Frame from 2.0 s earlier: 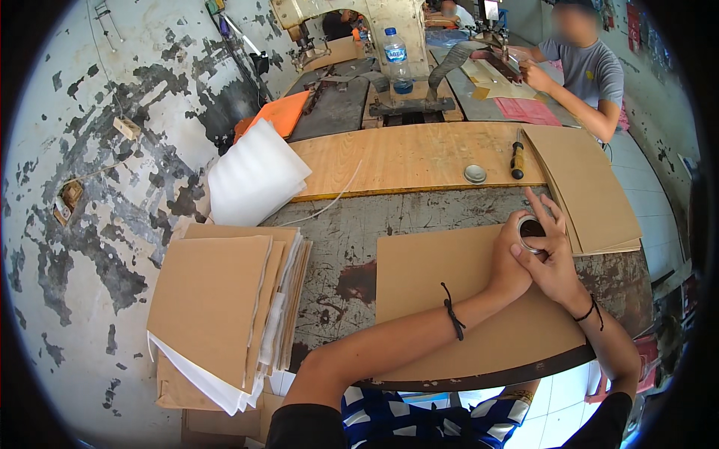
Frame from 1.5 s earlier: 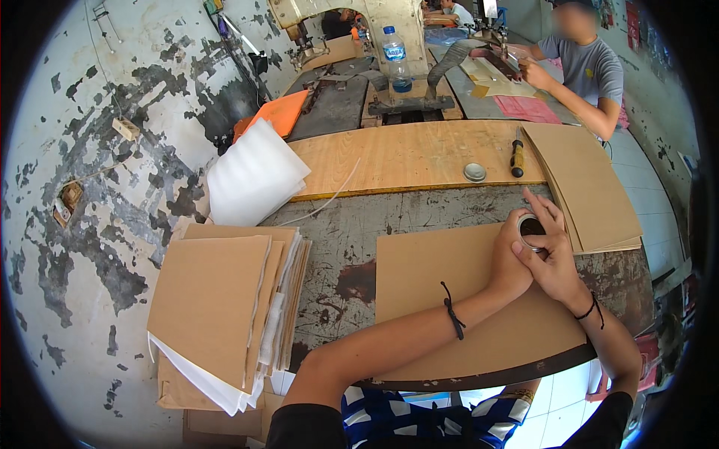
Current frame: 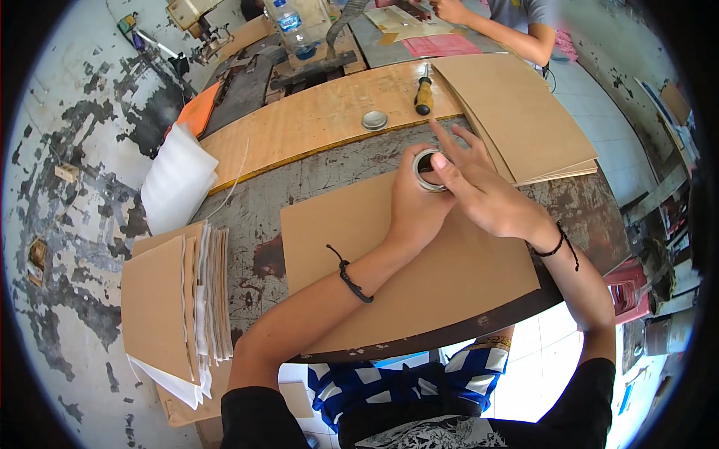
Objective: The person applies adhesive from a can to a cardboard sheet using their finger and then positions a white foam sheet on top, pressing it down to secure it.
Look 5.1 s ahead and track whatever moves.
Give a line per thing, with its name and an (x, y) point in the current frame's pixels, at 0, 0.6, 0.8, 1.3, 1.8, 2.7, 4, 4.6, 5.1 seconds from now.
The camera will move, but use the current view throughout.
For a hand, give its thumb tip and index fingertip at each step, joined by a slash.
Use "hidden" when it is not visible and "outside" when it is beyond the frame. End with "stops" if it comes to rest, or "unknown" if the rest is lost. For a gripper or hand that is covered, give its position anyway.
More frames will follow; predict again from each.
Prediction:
small yellow adhesive can: (430, 171) (432, 170) (434, 171) (435, 172) (471, 126) (451, 157) (431, 171) (430, 176) (428, 179)
left hand: (464, 185)/(435, 152) (466, 185)/(437, 152) (469, 184)/(439, 152) (467, 188)/(438, 151) (476, 191)/(428, 137) (480, 189)/(432, 138) (459, 186)/(427, 147) (462, 193)/(430, 150) (463, 195)/(437, 150)

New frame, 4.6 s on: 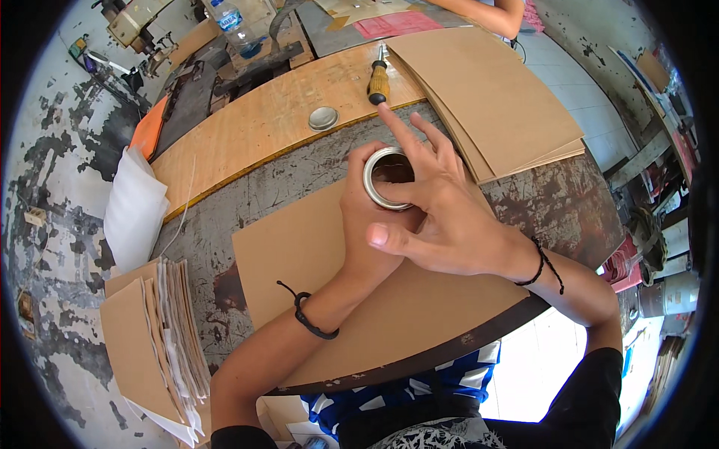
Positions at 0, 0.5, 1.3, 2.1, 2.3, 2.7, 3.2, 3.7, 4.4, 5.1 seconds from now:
small yellow adhesive can: (391, 180) (389, 183) (390, 183) (393, 184) (393, 185) (395, 184) (404, 184) stops
left hand: (431, 195)/(388, 148) (433, 197)/(397, 148) (438, 195)/(401, 146) (446, 202)/(405, 146) (446, 202)/(406, 145) (445, 201)/(407, 148) (447, 198)/(412, 150) (442, 190)/(405, 153) (441, 193)/(402, 152) (447, 197)/(410, 154)
right hand: (367, 246)/(385, 196) (360, 246)/(389, 197) (368, 240)/(396, 199) (371, 242)/(399, 201) (373, 242)/(401, 202) (375, 242)/(401, 197) (382, 244)/(407, 203) (384, 222)/(402, 197) (382, 236)/(391, 191) (392, 242)/(402, 193)

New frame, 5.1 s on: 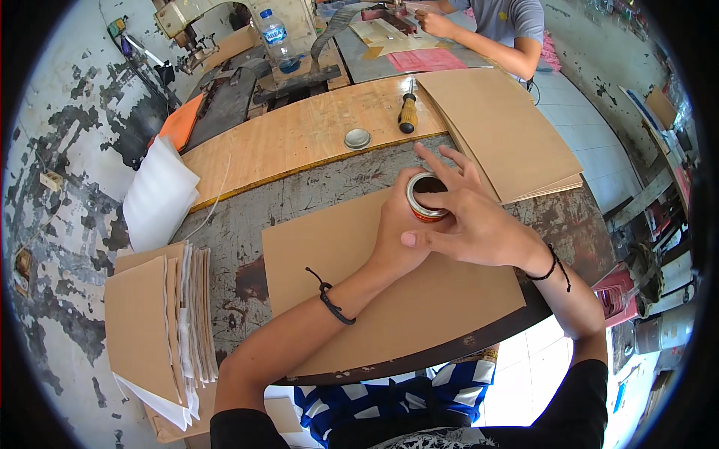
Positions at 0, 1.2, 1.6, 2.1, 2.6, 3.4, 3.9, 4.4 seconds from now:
small yellow adhesive can: (427, 199) (410, 186) (428, 196) (449, 212) (454, 217) (448, 211) (443, 206) (440, 184)
left hand: (459, 216)/(432, 177) (440, 200)/(415, 172) (455, 211)/(434, 181) (467, 237)/(460, 186) (471, 244)/(462, 197) (465, 233)/(456, 194) (460, 226)/(443, 180) (455, 199)/(427, 157)
right hand: (411, 248)/(422, 209) (471, 172)/(448, 151) (536, 105)/(461, 145) (627, 103)/(566, 63) (675, 132)/(622, 50) (610, 88)/(558, 73) (595, 94)/(552, 110) unknown

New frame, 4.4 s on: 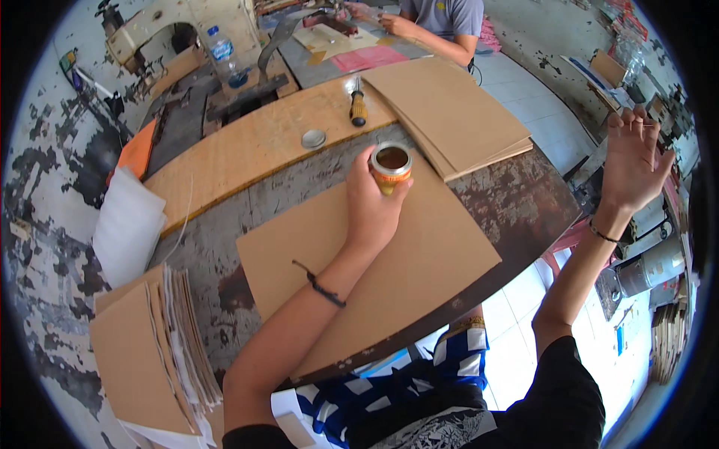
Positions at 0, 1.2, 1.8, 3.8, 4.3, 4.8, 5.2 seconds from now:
small yellow adhesive can: (390, 168) (351, 186) (351, 186) (375, 180) (376, 185) (377, 185) (370, 185)
left hand: (406, 180)/(373, 147) (489, 309)/(491, 302) (487, 304)/(488, 300) (406, 197)/(367, 172) (411, 200)/(365, 173) stops
right hand: (671, 155)/(655, 127) (250, 217)/(254, 210) (253, 231)/(269, 241) (399, 201)/(374, 145) (386, 217)/(381, 180) (378, 218)/(372, 201) (378, 217)/(371, 208)

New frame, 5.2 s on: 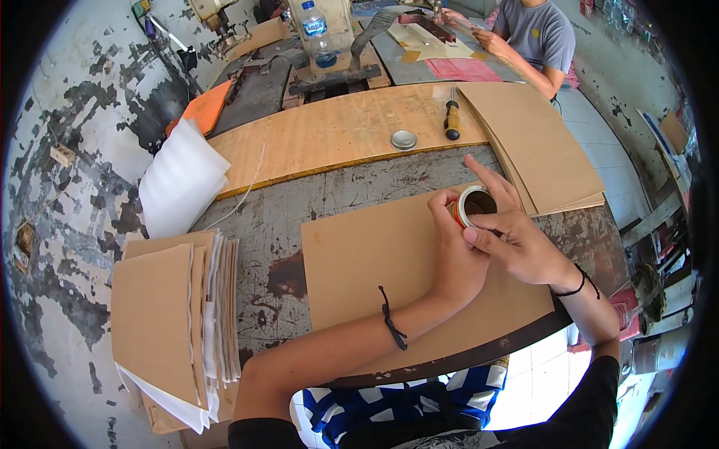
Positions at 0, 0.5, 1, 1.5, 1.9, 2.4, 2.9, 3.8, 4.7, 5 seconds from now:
small yellow adhesive can: (473, 208) (476, 208) (480, 211) (481, 211) (507, 228) (523, 248) (539, 289) hidden (532, 292) (539, 271)
left hand: (495, 227)/(458, 192) (494, 229)/(458, 190) (501, 233)/(460, 196) (505, 226)/(461, 190) (518, 249)/(497, 210) (527, 275)/(516, 231) (543, 300)/(540, 276) (540, 295)/(533, 274) (539, 295)/(539, 259) (537, 283)/(534, 237)
right hand: (469, 241)/(461, 228) (464, 248)/(465, 227) (470, 257)/(469, 222) (542, 161)/(502, 173) (612, 132)/(540, 135) (671, 138)/(607, 99) (402, 263)/(415, 250) (423, 295)/(450, 274) (453, 250)/(468, 238) (487, 191)/(487, 174)

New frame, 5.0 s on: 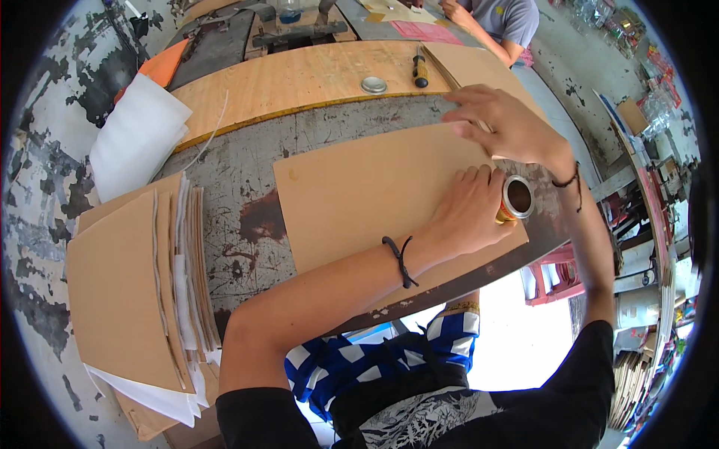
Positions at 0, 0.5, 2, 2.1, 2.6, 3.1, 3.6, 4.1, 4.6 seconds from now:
small yellow adhesive can: (513, 200) (478, 173) (468, 164) (464, 164) (462, 155) (461, 149) (458, 152) (454, 151) (462, 153)
left hand: (507, 218)/(501, 175) (489, 199)/(481, 155) (494, 185)/(467, 145) (490, 184)/(460, 143) (472, 170)/(447, 136) (468, 165)/(443, 133) (476, 171)/(444, 139) (470, 172)/(443, 142) (482, 177)/(455, 144)
right hand: (460, 128)/(456, 116) (610, 109)/(567, 77) (476, 191)/(480, 156) (470, 192)/(474, 158) (455, 182)/(451, 158) (452, 176)/(447, 160) (453, 176)/(461, 165) (453, 175)/(463, 166) (458, 167)/(470, 161)

